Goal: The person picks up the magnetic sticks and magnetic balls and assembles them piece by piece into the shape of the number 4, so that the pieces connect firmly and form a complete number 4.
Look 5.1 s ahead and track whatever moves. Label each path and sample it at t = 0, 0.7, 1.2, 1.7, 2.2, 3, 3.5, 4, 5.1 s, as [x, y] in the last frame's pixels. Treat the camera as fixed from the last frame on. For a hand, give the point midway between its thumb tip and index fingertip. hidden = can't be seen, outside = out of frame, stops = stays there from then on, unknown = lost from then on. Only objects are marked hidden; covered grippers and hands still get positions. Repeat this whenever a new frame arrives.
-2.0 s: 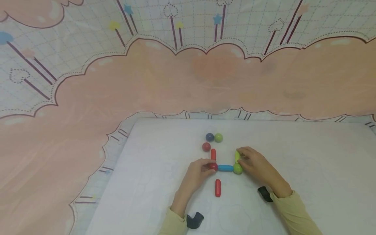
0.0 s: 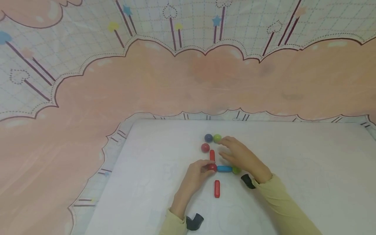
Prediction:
right hand: [214, 149] [205, 147] [202, 147] [200, 149] [200, 149] [202, 145] [204, 147] [205, 147] [208, 142]

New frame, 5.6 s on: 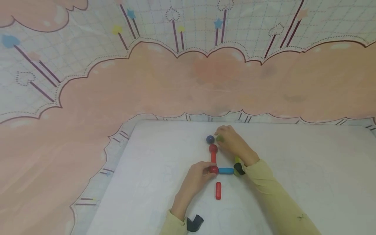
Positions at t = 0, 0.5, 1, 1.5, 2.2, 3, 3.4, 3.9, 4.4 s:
green magnetic ball: [220, 139] [220, 140] [222, 142] [223, 141] [232, 140] [235, 144] stops
left hand: [211, 170] [211, 170] [211, 170] [212, 168] [227, 169] [234, 171] stops
right hand: [213, 139] [215, 140] [217, 141] [218, 140] [226, 141] [230, 144] stops

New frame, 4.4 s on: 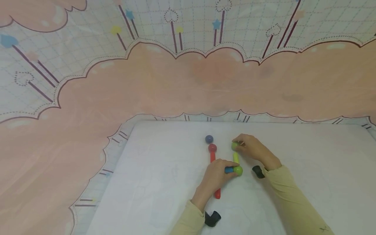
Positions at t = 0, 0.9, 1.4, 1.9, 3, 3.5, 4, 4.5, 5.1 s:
left hand: [235, 170] [235, 171] [234, 170] [234, 170] [229, 167] stops
right hand: [230, 145] [230, 148] [229, 147] [230, 150] [231, 172] [224, 181] [218, 187] [213, 189] [213, 189]

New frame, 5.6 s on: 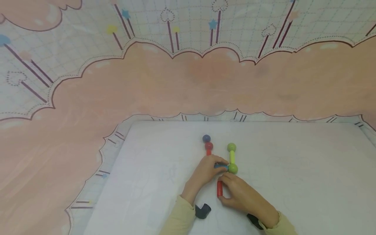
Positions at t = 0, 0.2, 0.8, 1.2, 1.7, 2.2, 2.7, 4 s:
red magnetic stick: [220, 189] [224, 189] [233, 190] [234, 190] [236, 188] [236, 186] stops
right hand: [215, 189] [219, 190] [229, 191] [230, 191] [231, 188] [230, 186] [231, 185] [231, 180]

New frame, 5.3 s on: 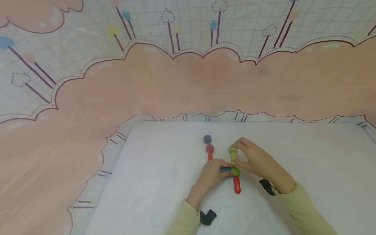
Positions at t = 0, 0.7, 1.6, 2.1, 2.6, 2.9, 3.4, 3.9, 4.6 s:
dark blue magnetic ball: [207, 139] [207, 139] [207, 139] [207, 139] [207, 139] [208, 139] [211, 141] [212, 140] [215, 139]
right hand: [228, 155] [222, 148] [213, 141] [209, 141] [205, 140] [205, 140] [205, 141] [207, 140] [210, 140]

